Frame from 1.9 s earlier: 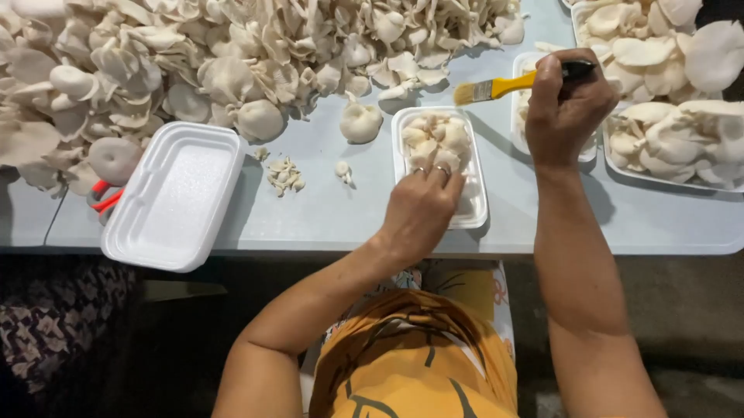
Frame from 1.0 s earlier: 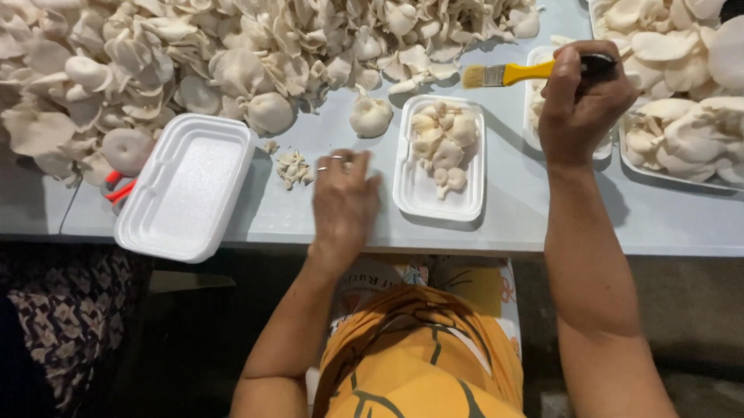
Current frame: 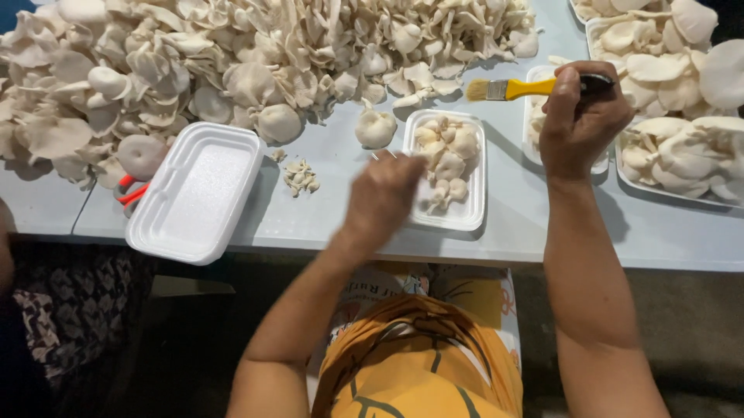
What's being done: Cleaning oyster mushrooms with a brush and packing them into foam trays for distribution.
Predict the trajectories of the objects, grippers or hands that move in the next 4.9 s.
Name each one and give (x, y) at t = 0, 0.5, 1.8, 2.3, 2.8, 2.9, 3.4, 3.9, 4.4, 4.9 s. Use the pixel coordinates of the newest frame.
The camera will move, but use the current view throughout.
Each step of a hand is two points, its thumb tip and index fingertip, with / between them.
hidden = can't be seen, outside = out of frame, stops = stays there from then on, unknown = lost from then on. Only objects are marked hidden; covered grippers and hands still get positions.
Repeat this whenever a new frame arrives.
round-capped white oyster mushroom: hidden hidden hidden hidden hidden hidden hidden (327, 10) (366, 40) (385, 46)
left hand: (419, 155)/(419, 168) (317, 31)/(315, 38) (417, 195)/(427, 183) (412, 200)/(417, 197) (266, 33)/(269, 22) (281, 19)/(275, 24) (281, 16)/(280, 23) (319, 9)/(319, 1) (343, 20)/(354, 27) (375, 56)/(373, 27)

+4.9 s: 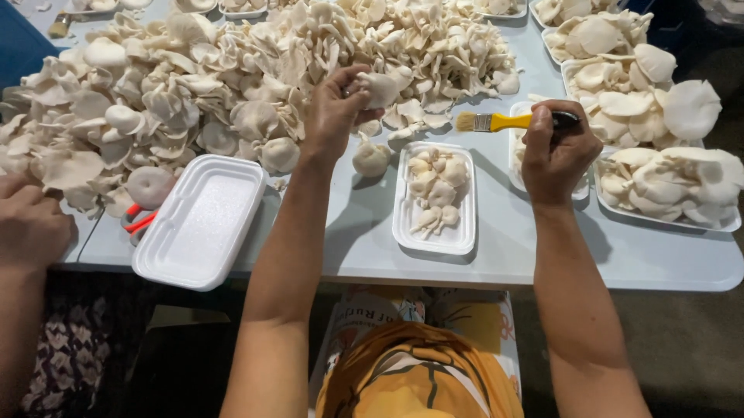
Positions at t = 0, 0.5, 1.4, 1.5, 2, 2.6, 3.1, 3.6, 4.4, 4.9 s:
yellow-handled brush: (515, 122) (518, 122) (519, 122) (517, 121) (519, 120) (516, 128) (493, 158) (511, 147) (480, 72) (479, 82)
white foam tray of small mushrooms: (435, 199) (435, 199) (435, 199) (435, 199) (435, 199) (435, 199) (449, 195) stops
round-capped white oyster mushroom: (379, 89) (395, 102) hidden hidden hidden hidden (430, 177) stops
left hand: (370, 97)/(368, 72) (388, 96)/(387, 95) (423, 164)/(425, 162) (409, 163)/(413, 165) (421, 197)/(423, 175) (424, 189)/(419, 180) (433, 186)/(417, 177) (360, 36)/(371, 63) (378, 93)/(383, 91) (389, 87)/(397, 90)
right hand: (547, 109)/(537, 110) (548, 109)/(538, 111) (549, 109)/(539, 112) (548, 109)/(538, 112) (551, 108)/(541, 109) (552, 108)/(535, 115) (513, 157)/(509, 152) (529, 154)/(528, 143) (497, 80)/(494, 70) (509, 83)/(499, 78)

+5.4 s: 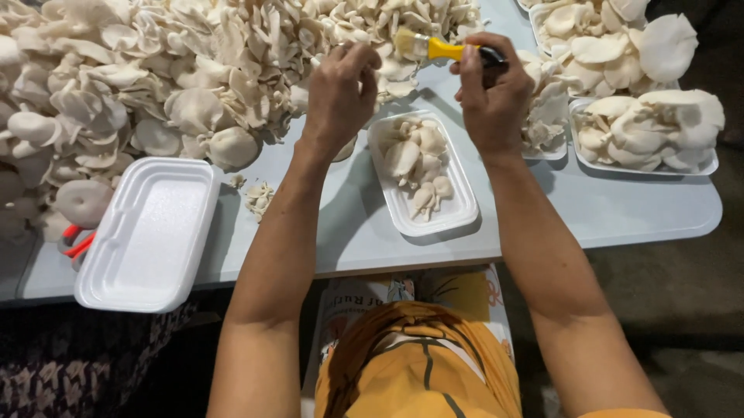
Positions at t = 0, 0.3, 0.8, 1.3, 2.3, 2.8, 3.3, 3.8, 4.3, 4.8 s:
yellow-handled brush: (449, 50) (450, 60) (450, 68) (455, 76) (463, 93) (466, 90) (474, 83) (467, 73) (477, 66) (477, 61)
small oyster mushroom piece: hidden (387, 86) (401, 121) (388, 136) hidden hidden hidden hidden hidden hidden
slender oyster mushroom: hidden hidden hidden hidden hidden hidden (371, 105) (386, 94) (403, 82) hidden
left hand: (364, 65)/(374, 64) (384, 84)/(393, 81) (400, 134)/(407, 121) (391, 158)/(383, 139) (413, 150)/(411, 129) (410, 148)/(398, 139) (349, 91)/(354, 94) (365, 93)/(374, 97) (376, 82)/(377, 81) (419, 132)/(432, 104)
right hand: (468, 50)/(464, 43) (472, 49)/(467, 49) (476, 49)/(470, 55) (480, 50)/(472, 61) (484, 56)/(477, 73) (486, 56)/(480, 74) (495, 51)/(490, 66) (487, 50)/(482, 63) (499, 42)/(493, 56) (502, 40)/(493, 57)

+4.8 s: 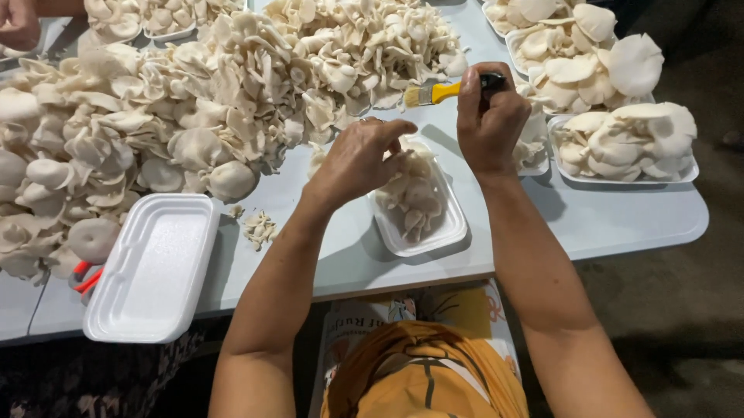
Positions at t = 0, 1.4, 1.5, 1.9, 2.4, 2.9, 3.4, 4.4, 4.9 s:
yellow-handled brush: (452, 89) (482, 99) (494, 99) (490, 104) (486, 100) (481, 95) (459, 115) (464, 108) (462, 108)
fan-shaped oyster mushroom: hidden hidden hidden (390, 114) (376, 95) (390, 116) (401, 103) (404, 152) (406, 159)
left hand: (406, 156)/(416, 129) (394, 127)/(400, 122) (393, 129)/(401, 126) (383, 112)/(388, 102) (377, 103)/(375, 95) (393, 122)/(394, 120) (395, 114)/(398, 118) (407, 165)/(407, 150) (405, 165)/(404, 149)
right hand: (473, 71)/(467, 85) (505, 71)/(495, 81) (528, 69)/(511, 79) (526, 72)/(508, 87) (519, 72)/(504, 85) (518, 66)/(500, 80) (483, 75)/(470, 98) (490, 70)/(478, 88) (485, 69)/(475, 89)

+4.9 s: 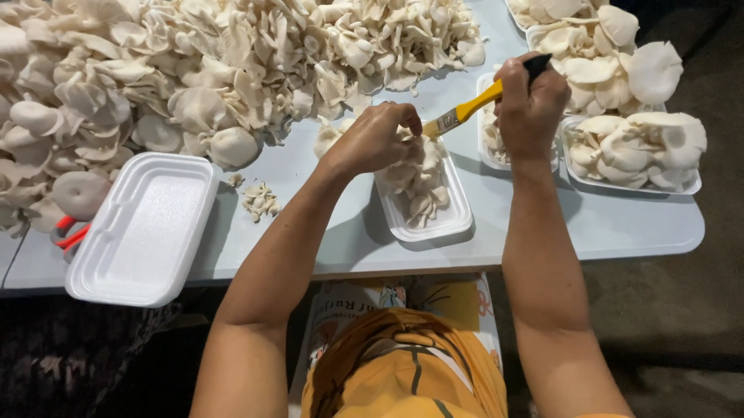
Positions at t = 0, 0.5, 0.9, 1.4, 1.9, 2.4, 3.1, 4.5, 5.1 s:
yellow-handled brush: (484, 98) (500, 93) (512, 91) (512, 88) (515, 89) (517, 88) (517, 85) (527, 84) (527, 84)
left hand: (418, 151)/(417, 134) (399, 124)/(390, 128) (351, 130)/(359, 139) (360, 97)/(367, 112) (317, 44)/(324, 50) (420, 207)/(425, 194) (345, 97)/(353, 111) (324, 63)/(319, 74) (325, 117)/(324, 105)
right hand: (513, 59)/(498, 79) (540, 59)/(516, 78) (554, 57)/(530, 79) (555, 56)/(528, 79) (559, 57)/(535, 70) (564, 55)/(537, 77) (563, 53)/(539, 70) (575, 52)/(547, 66) (574, 52)/(542, 68)

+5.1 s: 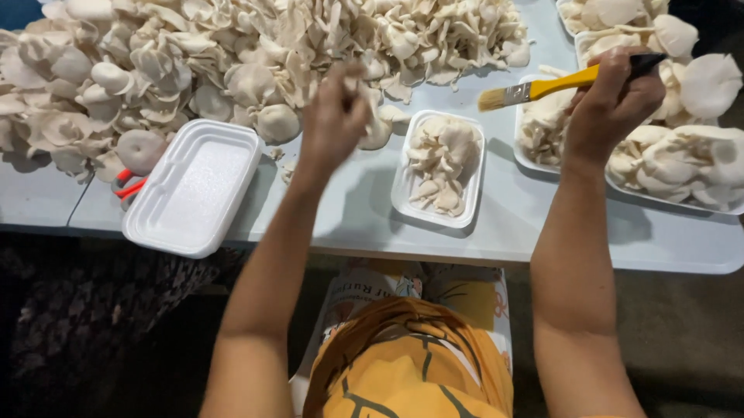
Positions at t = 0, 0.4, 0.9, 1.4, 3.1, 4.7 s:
yellow-handled brush: (567, 81) (568, 81) (569, 82) (571, 84) (584, 72) (586, 66)
small white oyster mushroom: (365, 99) (454, 194) (460, 186) (463, 187) (474, 175) (474, 175)
left hand: (365, 99)/(365, 87) (443, 204)/(446, 199) (440, 198)/(449, 197) (447, 196)/(450, 197) unknown
right hand: (620, 51)/(585, 66) (618, 54)/(587, 67) (624, 52)/(591, 69) (623, 55)/(590, 71) (639, 50)/(618, 67) (645, 48)/(614, 60)

